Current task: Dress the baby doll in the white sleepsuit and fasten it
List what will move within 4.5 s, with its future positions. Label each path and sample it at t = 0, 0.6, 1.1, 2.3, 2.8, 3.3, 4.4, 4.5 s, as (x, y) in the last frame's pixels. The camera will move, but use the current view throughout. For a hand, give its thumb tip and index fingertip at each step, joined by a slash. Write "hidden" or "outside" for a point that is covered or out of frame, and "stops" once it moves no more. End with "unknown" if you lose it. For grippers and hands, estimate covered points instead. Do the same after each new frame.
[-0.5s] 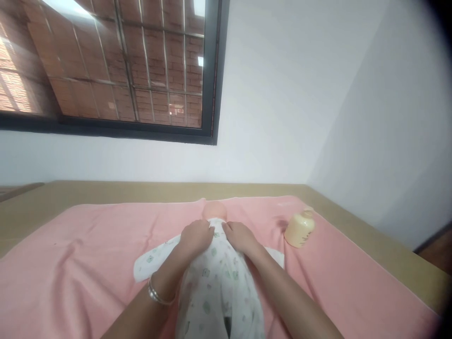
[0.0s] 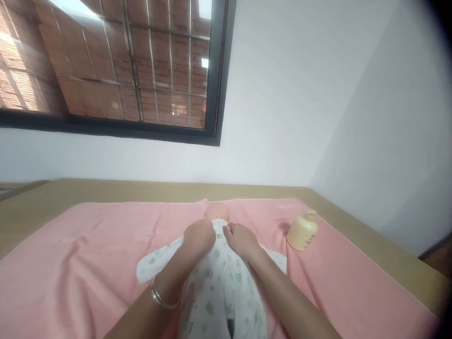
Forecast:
left hand: (211, 232)/(210, 238) (212, 232)/(210, 238) (212, 232)/(210, 240) (216, 227)/(212, 238) (214, 234)/(210, 241) (216, 227)/(210, 236) (215, 223)/(212, 234) (216, 223)/(212, 233)

